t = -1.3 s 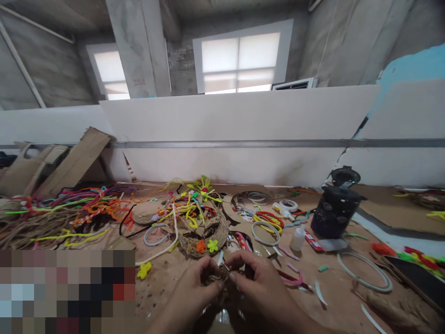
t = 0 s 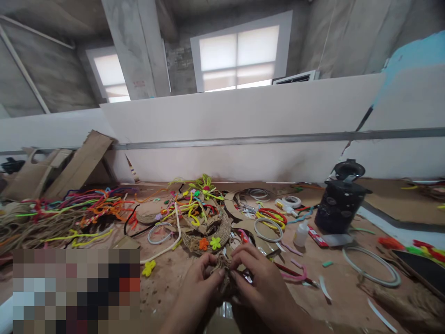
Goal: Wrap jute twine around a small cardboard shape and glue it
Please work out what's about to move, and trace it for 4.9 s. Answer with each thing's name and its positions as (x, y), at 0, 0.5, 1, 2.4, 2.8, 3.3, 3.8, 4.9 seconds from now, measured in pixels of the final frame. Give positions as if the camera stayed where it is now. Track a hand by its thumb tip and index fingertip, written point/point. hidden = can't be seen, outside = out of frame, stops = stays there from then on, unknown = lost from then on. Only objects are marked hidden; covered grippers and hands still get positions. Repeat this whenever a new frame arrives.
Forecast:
left hand: (228, 271)/(221, 268) (232, 274)/(223, 272) (235, 274)/(224, 272) (226, 264)/(212, 263) (225, 265)/(217, 258) (229, 265)/(218, 265) (229, 279)/(222, 275) (229, 269)/(221, 267)
right hand: (236, 270)/(233, 275) (237, 273)/(235, 268) (235, 274)/(229, 261) (232, 270)/(224, 272) (233, 270)/(224, 271) (237, 268)/(232, 261) (233, 278)/(228, 273) (232, 274)/(223, 275)

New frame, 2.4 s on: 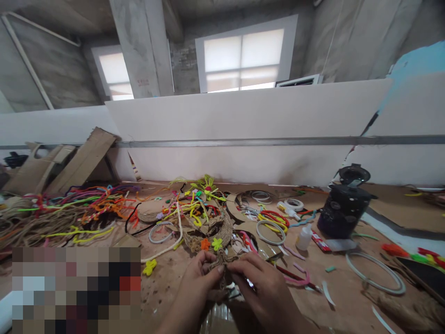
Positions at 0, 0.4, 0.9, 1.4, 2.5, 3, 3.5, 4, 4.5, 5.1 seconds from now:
jute twine flower shape: (222, 269) (221, 270) (226, 271) (227, 279) (224, 269) (224, 269) (224, 270) (229, 277) (229, 277) (225, 273)
left hand: (229, 265)/(215, 263) (228, 266)/(219, 259) (233, 266)/(221, 266) (232, 281)/(225, 276) (232, 271)/(224, 268) (230, 266)/(226, 265) (230, 266)/(223, 267) (230, 269)/(226, 271) (234, 276)/(226, 274) (229, 271)/(217, 266)
right hand: (235, 272)/(227, 273) (236, 272)/(226, 272) (240, 270)/(235, 263) (235, 279)/(230, 274) (235, 275)/(226, 276) (235, 274)/(225, 274) (239, 275)/(233, 274) (233, 272)/(231, 267) unknown

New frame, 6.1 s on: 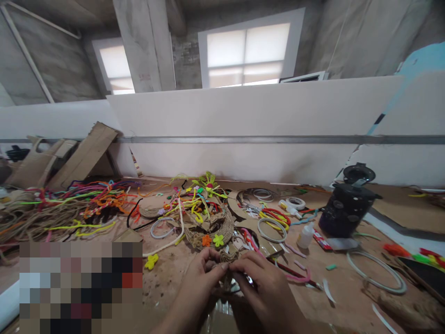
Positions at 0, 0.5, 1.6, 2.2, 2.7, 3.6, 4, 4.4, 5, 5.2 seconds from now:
left hand: (231, 265)/(221, 263) (233, 266)/(221, 256) (231, 266)/(220, 262) (233, 269)/(223, 253) (231, 267)/(220, 257) (231, 267)/(218, 261) (231, 270)/(222, 262) (234, 270)/(218, 264) stops

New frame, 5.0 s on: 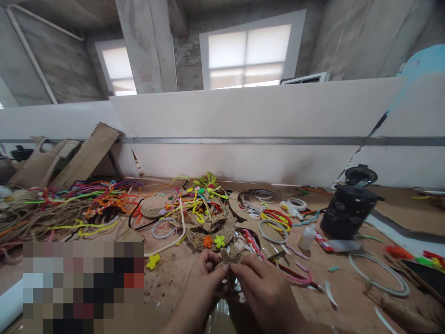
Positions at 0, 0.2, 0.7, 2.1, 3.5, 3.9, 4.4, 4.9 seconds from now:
jute twine flower shape: (227, 264) (227, 264) (227, 262) (231, 270) (230, 267) (228, 268) (221, 263) (216, 261)
left hand: (234, 261)/(219, 265) (233, 262)/(218, 263) (231, 261)/(217, 263) (229, 269)/(224, 263) (236, 267)/(220, 265) (232, 272)/(219, 267) (223, 258)/(212, 253) (220, 257)/(211, 249)
right hand: (240, 269)/(231, 273) (242, 267)/(231, 270) (243, 269)/(230, 270) (240, 275)/(232, 255) (240, 271)/(238, 278) (239, 273)/(235, 277) (271, 247)/(265, 249) (259, 286)/(253, 286)

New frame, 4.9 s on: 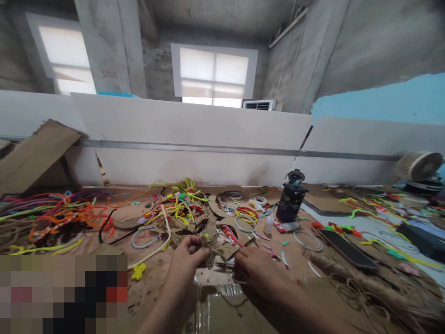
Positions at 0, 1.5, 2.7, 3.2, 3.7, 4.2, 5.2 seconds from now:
jute twine flower shape: (208, 253) (226, 262) (227, 264) (229, 266) (230, 266) (228, 265) (224, 257)
pink-handled thread snips: (232, 266) (243, 270) (240, 272) (239, 271) (240, 272) (237, 271) (246, 253)
left hand: (211, 248)/(202, 245) (224, 269)/(222, 261) (231, 268)/(224, 261) (233, 271)/(227, 262) (237, 271)/(228, 263) (232, 272)/(226, 263) (229, 262)/(221, 256)
right hand: (241, 269)/(236, 271) (244, 274)/(236, 263) (242, 274)/(240, 276) (240, 276)/(239, 277) (240, 275)/(238, 277) (239, 277)/(238, 275) (248, 258)/(244, 259)

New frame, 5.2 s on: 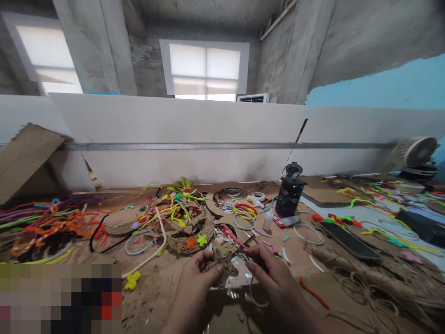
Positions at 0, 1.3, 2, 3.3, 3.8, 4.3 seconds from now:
jute twine flower shape: (222, 260) (234, 275) (236, 277) stops
left hand: (227, 265)/(218, 259) (241, 280)/(237, 271) (244, 288)/(242, 275) (246, 293)/(242, 277) (245, 292)/(241, 276) (248, 294)/(245, 278)
right hand: (246, 259)/(243, 260) (236, 283)/(238, 279) (241, 285)/(248, 285) (239, 292)/(244, 284) (240, 290)/(244, 282) (244, 289)/(247, 283)

